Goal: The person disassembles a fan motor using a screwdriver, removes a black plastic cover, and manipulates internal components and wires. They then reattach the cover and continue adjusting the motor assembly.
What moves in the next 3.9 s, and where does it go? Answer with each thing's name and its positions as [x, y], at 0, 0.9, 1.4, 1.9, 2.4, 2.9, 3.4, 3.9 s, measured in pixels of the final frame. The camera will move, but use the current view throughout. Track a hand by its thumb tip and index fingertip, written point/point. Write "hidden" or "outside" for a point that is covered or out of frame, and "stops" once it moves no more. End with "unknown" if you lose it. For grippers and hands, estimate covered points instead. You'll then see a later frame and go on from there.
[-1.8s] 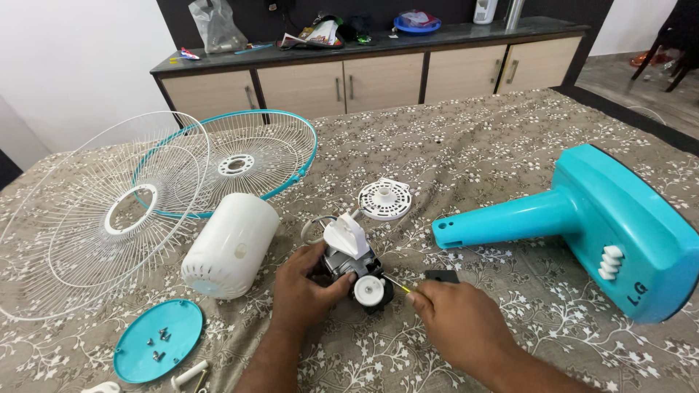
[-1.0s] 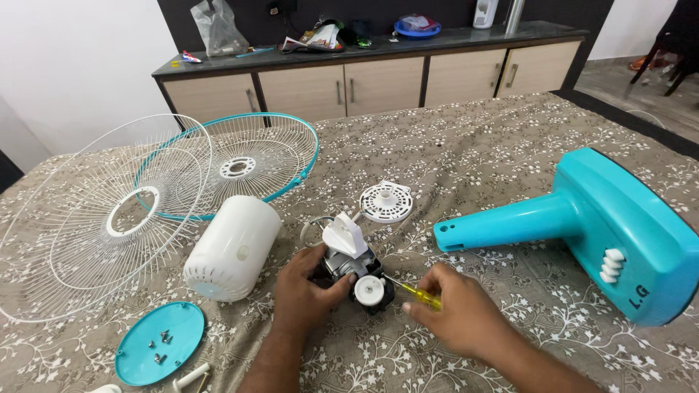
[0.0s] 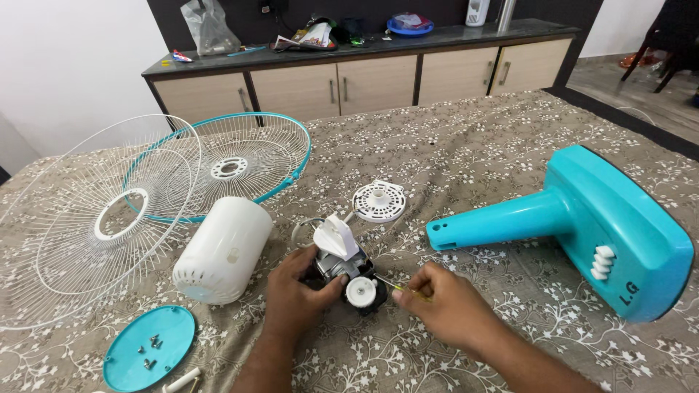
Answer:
yellow-handled screwdriver: [408, 291] [402, 301] [483, 274] [500, 280] stops
black plastic gearbox cover: [438, 281] [438, 281] [438, 281] [439, 282] [453, 278] [465, 264] [372, 273] [360, 295]
left hand: [342, 281]/[313, 247] [340, 283]/[316, 251] [337, 281]/[326, 248] [326, 286]/[322, 245] [333, 264]/[304, 232] [365, 306]/[314, 246] [332, 298]/[311, 246] [336, 298]/[308, 244]
right hand: [398, 294]/[414, 295] [407, 287]/[400, 313] [481, 280]/[487, 272] [451, 301]/[442, 260] [457, 298]/[466, 266] [469, 282]/[476, 259] [386, 275]/[383, 268] [373, 297]/[372, 281]

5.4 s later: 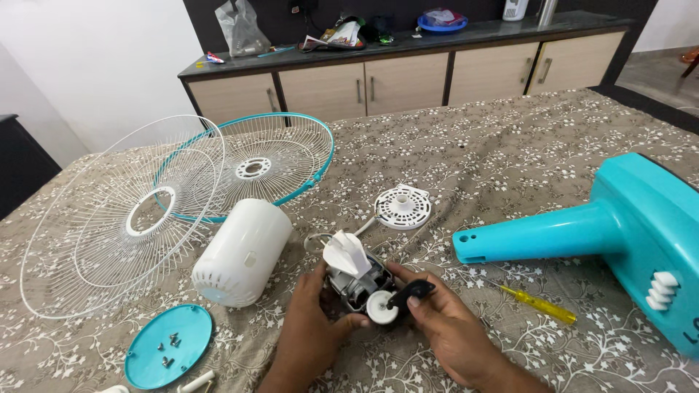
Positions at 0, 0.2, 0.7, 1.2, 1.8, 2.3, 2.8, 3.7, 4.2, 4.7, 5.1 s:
fan motor assembly: [359, 286] [361, 292] [360, 291] [356, 284] [343, 293] [346, 293] [347, 292] [352, 289] [349, 289] [342, 292] [339, 290]
black plastic gearbox cover: [411, 293] [422, 280] [429, 268] [417, 279] [386, 312] [373, 318] [375, 318] [418, 296] [404, 304] [405, 302] [407, 295]
left hand: [373, 327]/[320, 259] [386, 332]/[329, 268] [380, 319]/[328, 275] [348, 299]/[322, 263] [319, 289]/[321, 253] [320, 290]/[319, 255] [320, 290]/[318, 254] [355, 291]/[310, 258] [347, 278]/[319, 268] [331, 284]/[311, 260] [324, 284]/[304, 261]
right hand: [411, 296]/[393, 276] [426, 283]/[412, 276] [432, 269]/[410, 268] [426, 279]/[405, 271] [393, 319]/[389, 303] [375, 333]/[377, 311] [374, 346]/[377, 308] [407, 308]/[400, 289] [405, 313]/[407, 291] [408, 303]/[400, 298] [409, 293]/[395, 291]

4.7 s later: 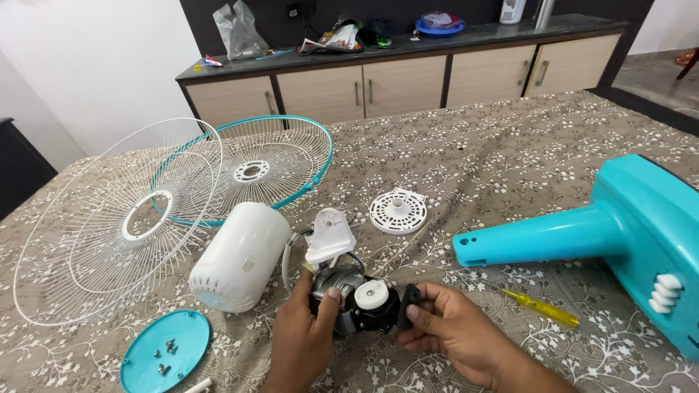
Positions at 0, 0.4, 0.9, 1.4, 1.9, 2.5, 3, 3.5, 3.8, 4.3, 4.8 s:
fan motor assembly: [345, 297] [342, 295] [353, 289] [359, 283] [361, 289] [351, 301] [350, 300] [352, 299] [351, 299] [348, 299] [356, 306]
black plastic gearbox cover: [408, 307] [411, 300] [422, 293] [422, 294] [415, 293] [395, 332] [378, 339] [365, 334] [351, 335] [350, 332] [358, 336]
left hand: [334, 289]/[314, 264] [327, 289]/[307, 266] [309, 291]/[318, 273] [333, 294]/[333, 273] [332, 302]/[329, 284] [324, 292]/[318, 284] [323, 291]/[317, 283] [323, 291]/[317, 285] [322, 290]/[318, 283] [317, 289]/[313, 284] [360, 354]/[330, 303]
right hand: [412, 308]/[404, 303] [413, 298]/[398, 295] [427, 295]/[411, 289] [430, 295]/[409, 294] [421, 294]/[404, 288] [400, 327]/[394, 328] [392, 337]/[393, 325] [377, 343]/[379, 336] [361, 364]/[357, 326] [372, 346]/[366, 322] [463, 277]/[452, 278]

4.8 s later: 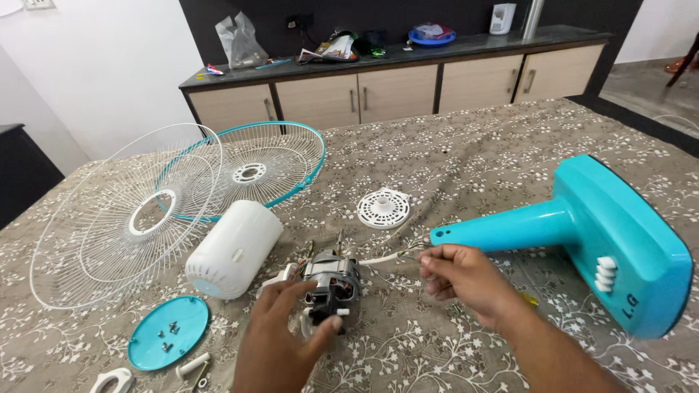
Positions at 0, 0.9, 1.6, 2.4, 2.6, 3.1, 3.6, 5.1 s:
yellow-handled screwdriver: [525, 298] [525, 298] [525, 298] [525, 298] [525, 298] [525, 298] [525, 298] [375, 292]
left hand: [334, 323]/[310, 282] [346, 345]/[329, 293] [339, 342]/[319, 300] [340, 336]/[319, 298] [341, 336]/[319, 298] [340, 338]/[319, 299] [338, 338]/[318, 298] [338, 337]/[323, 290]
right hand: [429, 261]/[420, 263] [448, 307]/[454, 304] [339, 303]/[337, 296] [341, 303]/[337, 301] [338, 304]/[335, 300] [338, 302]/[336, 299] [349, 295]/[339, 289] [381, 300]/[379, 280]

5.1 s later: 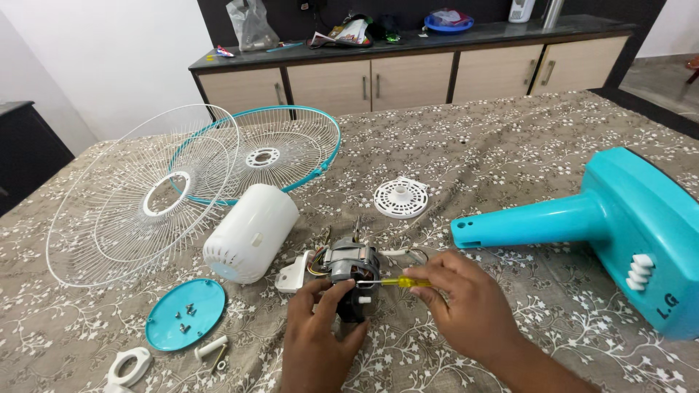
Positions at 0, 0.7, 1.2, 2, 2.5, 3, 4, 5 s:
yellow-handled screwdriver: [404, 283] [407, 288] [406, 290] [407, 288] [403, 289] [400, 286] [397, 297] [393, 305]
left hand: [364, 328]/[349, 279] [366, 330]/[350, 281] [366, 330]/[351, 279] [363, 329]/[341, 276] [362, 322]/[340, 279] [354, 319]/[341, 281] stops
right hand: [412, 291]/[410, 271] [415, 301]/[410, 280] [415, 303]/[409, 282] [417, 291]/[420, 287] [411, 282]/[416, 288] [410, 290]/[411, 280] [398, 297]/[415, 307] [396, 297]/[395, 322]

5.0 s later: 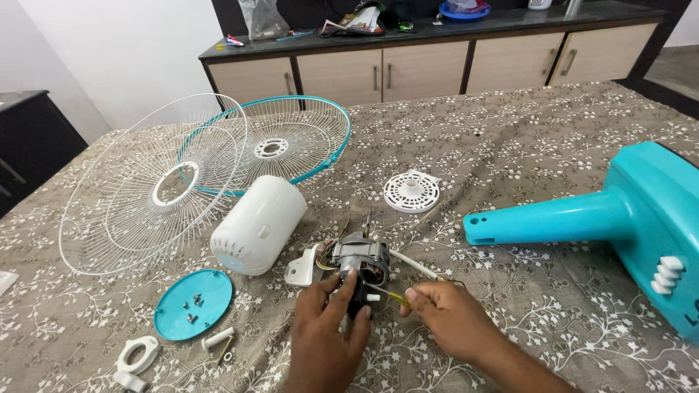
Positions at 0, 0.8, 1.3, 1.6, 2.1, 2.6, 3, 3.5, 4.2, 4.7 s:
yellow-handled screwdriver: [404, 301] [502, 278] [495, 271] [442, 290] [421, 295] [407, 308] [405, 328] [419, 304] [429, 310] [428, 312]
black plastic gearbox cover: [360, 296] [366, 297] [366, 296] [369, 296] [378, 293] [373, 296] [369, 296] stops
left hand: [365, 312]/[351, 273] [369, 330]/[357, 265] [368, 329]/[357, 264] [371, 330]/[356, 265] [371, 328]/[361, 270] [366, 328]/[357, 271] [372, 329]/[354, 266] stops
right hand: [407, 293]/[405, 319] [488, 301]/[499, 293] [479, 287]/[491, 288] [418, 307]/[420, 308] [404, 311]/[402, 305] [397, 321]/[398, 320] [392, 334]/[376, 316] [402, 315]/[403, 301] [421, 317]/[417, 306] [417, 318]/[414, 309]

